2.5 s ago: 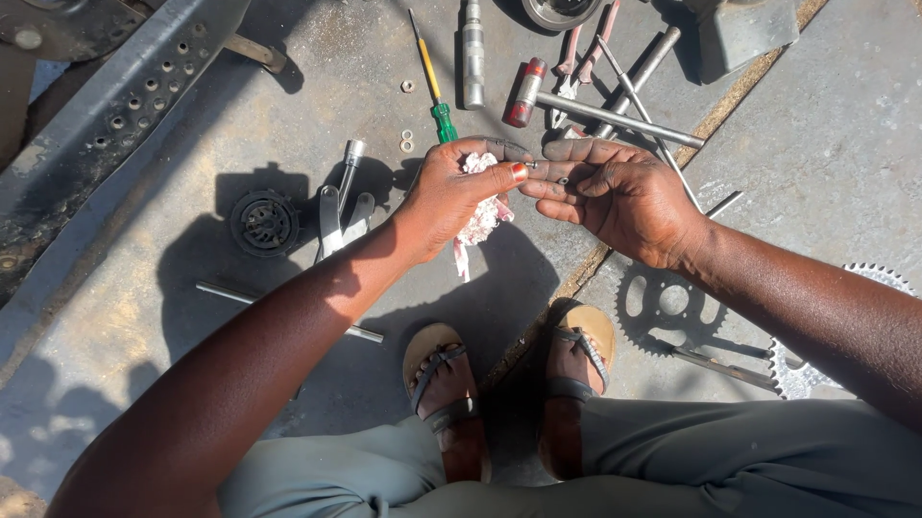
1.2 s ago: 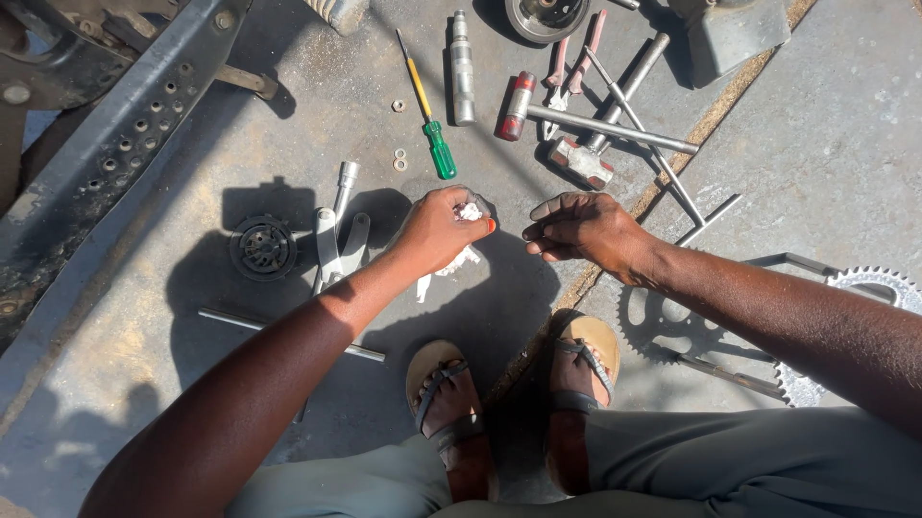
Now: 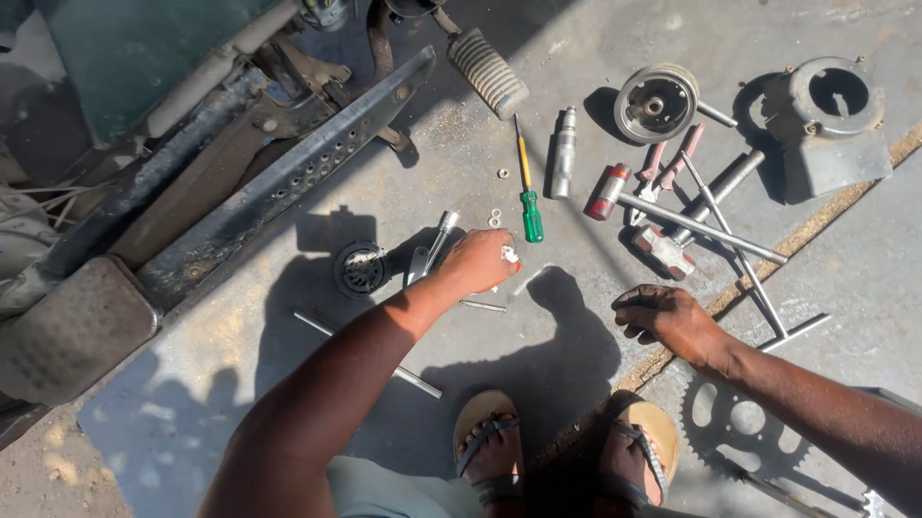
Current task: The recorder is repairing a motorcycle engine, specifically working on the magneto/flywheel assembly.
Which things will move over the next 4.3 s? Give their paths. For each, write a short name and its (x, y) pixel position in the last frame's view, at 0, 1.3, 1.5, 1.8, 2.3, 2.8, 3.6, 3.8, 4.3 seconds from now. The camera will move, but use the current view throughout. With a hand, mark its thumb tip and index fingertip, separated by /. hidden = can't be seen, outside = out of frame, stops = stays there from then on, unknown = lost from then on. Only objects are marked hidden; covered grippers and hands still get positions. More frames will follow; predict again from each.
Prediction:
long T-handle socket wrench: (738, 252) (738, 252) (738, 252) (738, 252) (738, 252) (738, 252) (830, 160) (508, 261) (471, 237)
pink and white rag: (509, 255) (554, 181) (538, 151) (425, 198) (387, 295) (391, 288) (449, 228) (493, 250) (440, 148)
left hand: (518, 265)/(505, 249) (556, 188)/(539, 161) (533, 179)/(523, 158) (424, 208)/(412, 190) (387, 305)/(382, 289) (393, 298)/(391, 272) (469, 214)/(460, 206) (468, 168)/(479, 149) (401, 82)/(388, 78)
right hand: (623, 312)/(617, 310) (626, 287)/(624, 287) (613, 288)/(608, 277) (592, 266)/(590, 259) (568, 238)/(568, 235) (817, 220)/(812, 223) (795, 276)/(796, 273) (636, 332)/(625, 311) (564, 325)/(536, 306)

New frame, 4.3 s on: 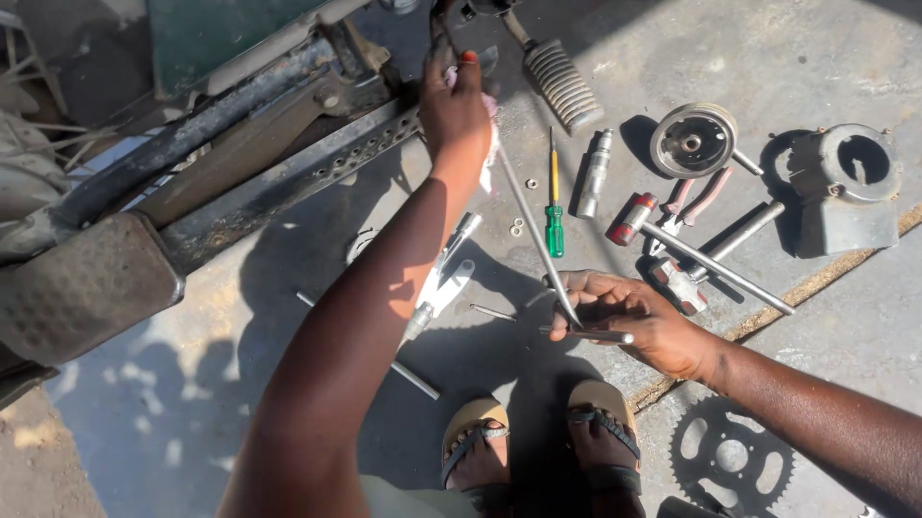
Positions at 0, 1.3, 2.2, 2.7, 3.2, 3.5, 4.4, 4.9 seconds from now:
long T-handle socket wrench: (529, 220) (490, 188) (448, 187) (449, 186) (452, 178) (442, 181) (401, 179) (394, 180)
pink and white rag: (488, 132) (534, 91) (516, 95) (517, 89) (505, 96) (506, 92) (480, 59) (476, 72)
left hand: (472, 56)/(455, 50) (507, 34)/(504, 27) (474, 48)/(477, 36) (480, 45)/(480, 31) (468, 41)/(474, 28) (471, 35)/(464, 17) (458, 39)/(447, 18) (447, 40)/(438, 22)
right hand: (585, 330)/(557, 307) (557, 262)/(553, 259) (569, 248)/(577, 260) (564, 247)/(553, 250) (546, 254)/(548, 245) (548, 252)/(551, 250) (543, 240)/(546, 250) (543, 239)/(547, 256)

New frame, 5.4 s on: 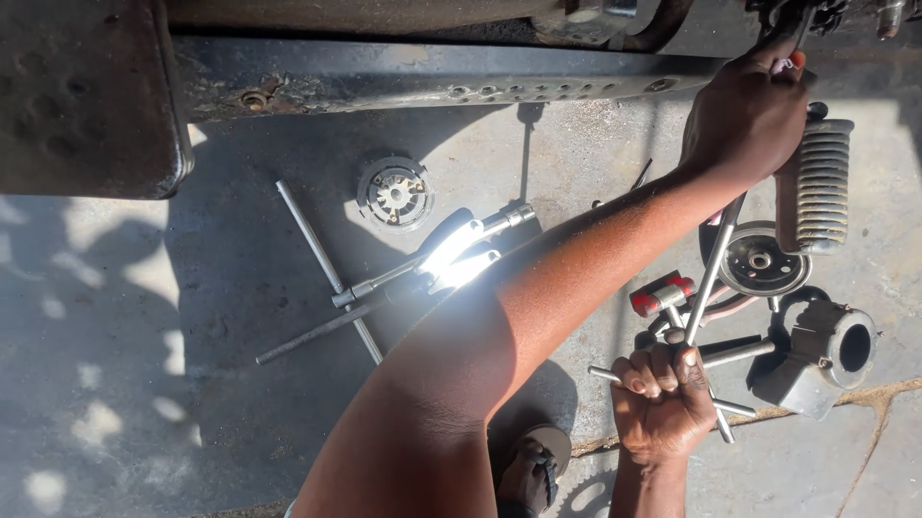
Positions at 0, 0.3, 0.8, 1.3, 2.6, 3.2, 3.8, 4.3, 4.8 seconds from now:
long T-handle socket wrench: (728, 230) (736, 214) (751, 203) (801, 275) (687, 316) (628, 322) (646, 319) (735, 338) (759, 306)
pink and white rag: (785, 69) (779, 130) (749, 123) (764, 113) (739, 124) (741, 120) (767, 120) (734, 135) (743, 146)
left hand: (794, 76)/(801, 50) (803, 58)/(803, 35) (788, 49)/(772, 40) (819, 15)/(804, 49) (787, 39)/(778, 48) (775, 37)/(778, 49) (789, 45)/(790, 83) (806, 65)/(820, 44) (820, 79)/(836, 59)
right hand: (694, 354)/(677, 343) (674, 337)/(685, 324) (727, 360)/(705, 354) (783, 436)/(781, 391) (728, 468)/(697, 445) (673, 446)/(672, 454) (674, 441)/(672, 463) (722, 466)/(700, 443) (734, 448)/(710, 422)

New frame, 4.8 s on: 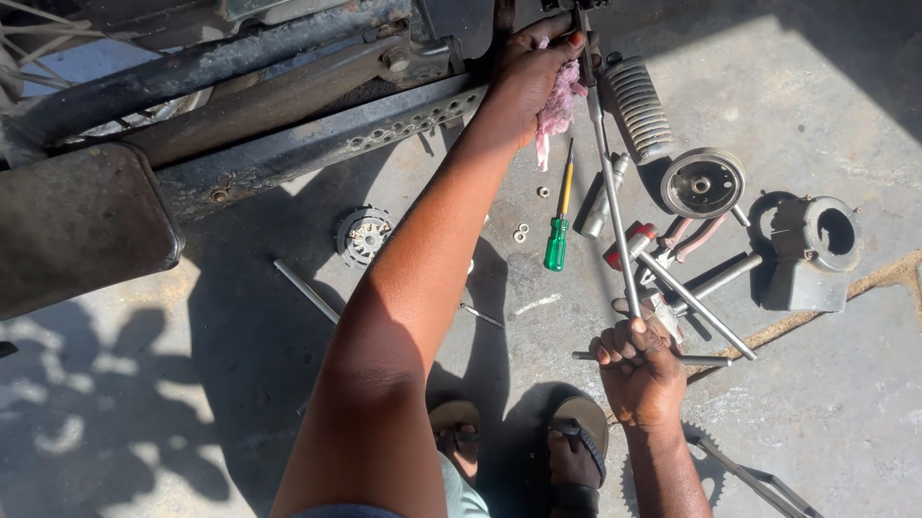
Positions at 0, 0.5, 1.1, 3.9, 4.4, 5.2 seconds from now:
long T-handle socket wrench: (614, 209) (589, 185) (557, 174) hidden (614, 208) (628, 99)
pink and white rag: (559, 101) (564, 89) (560, 90) hidden (563, 122) (548, 75)
left hand: (579, 36)/(584, 19) (565, 26)/(569, 11) (543, 30)/(552, 20) outside (533, 61)/(536, 65) (526, 11)/(551, 47)
right hand: (641, 323)/(621, 313) (615, 291)/(599, 285) (565, 291)/(564, 305) unknown

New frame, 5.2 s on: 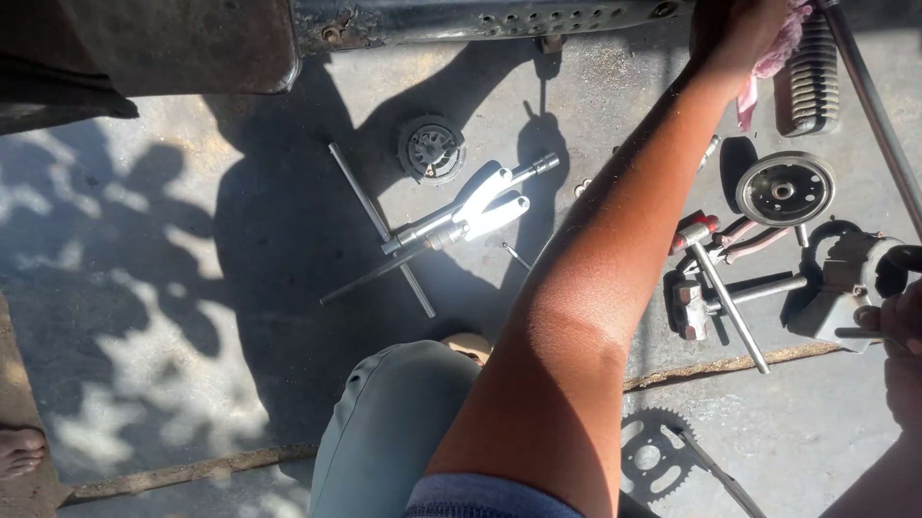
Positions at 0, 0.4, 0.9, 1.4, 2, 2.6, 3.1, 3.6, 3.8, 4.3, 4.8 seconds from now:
long T-handle socket wrench: (873, 112) (750, 157) (741, 166) (734, 173) (739, 174) (737, 171) (740, 135) (716, 127) (730, 136) (742, 137) (741, 132)
pink and white rag: (778, 46) (754, 58) (774, 60) (778, 52) (791, 34) (805, 25) (731, 63) (716, 161) (710, 196) (698, 273) (706, 265)
left hand: outside/(805, 8) outside/(794, 31) outside outside/(803, 11) outside/(795, 16) outside (727, 3)/outside (721, 168)/(709, 172) (732, 166)/(711, 176) (743, 165)/(747, 186) (749, 156)/(753, 170)
right hand: (888, 329)/(907, 336) (744, 277)/(729, 288) (710, 280)/(704, 305) (694, 281)/(685, 279) (704, 277)/(694, 271) (713, 291)/(697, 307) (697, 264)/(699, 267) (675, 286)/(719, 268) (689, 293)/(683, 265) (697, 293)/(662, 268) (690, 289)/(723, 263)

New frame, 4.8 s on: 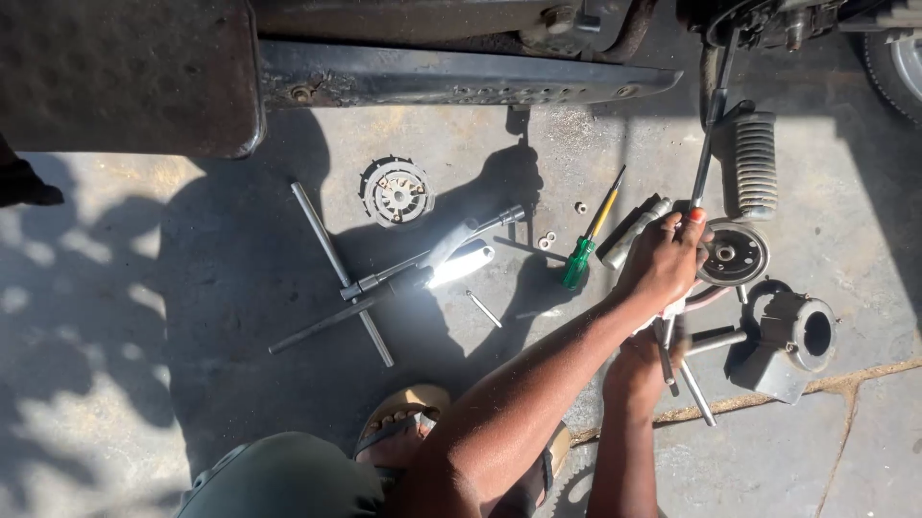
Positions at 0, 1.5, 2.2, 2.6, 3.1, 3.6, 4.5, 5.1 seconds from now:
long T-handle socket wrench: (697, 190) (686, 168) (692, 179) (694, 184) (698, 170) (704, 184) (692, 195) (699, 182)
pink and white rag: (666, 309) (647, 272) (659, 276) (652, 288) (664, 269) (665, 283) (657, 292) (664, 278)
left hand: (703, 211)/(705, 224) (702, 190)/(694, 218) (700, 181)/(704, 201) (706, 200)/(696, 219) (706, 192)/(703, 220) (719, 193)/(714, 221) (703, 200)/(698, 204) (714, 179)/(710, 191)
right hand: (654, 334)/(684, 310) (656, 313)/(684, 306) (670, 330)/(645, 312) (646, 318)/(644, 306) (661, 316)/(639, 283) (663, 327)/(648, 300) (637, 314)/(648, 290) (652, 312)/(657, 285)

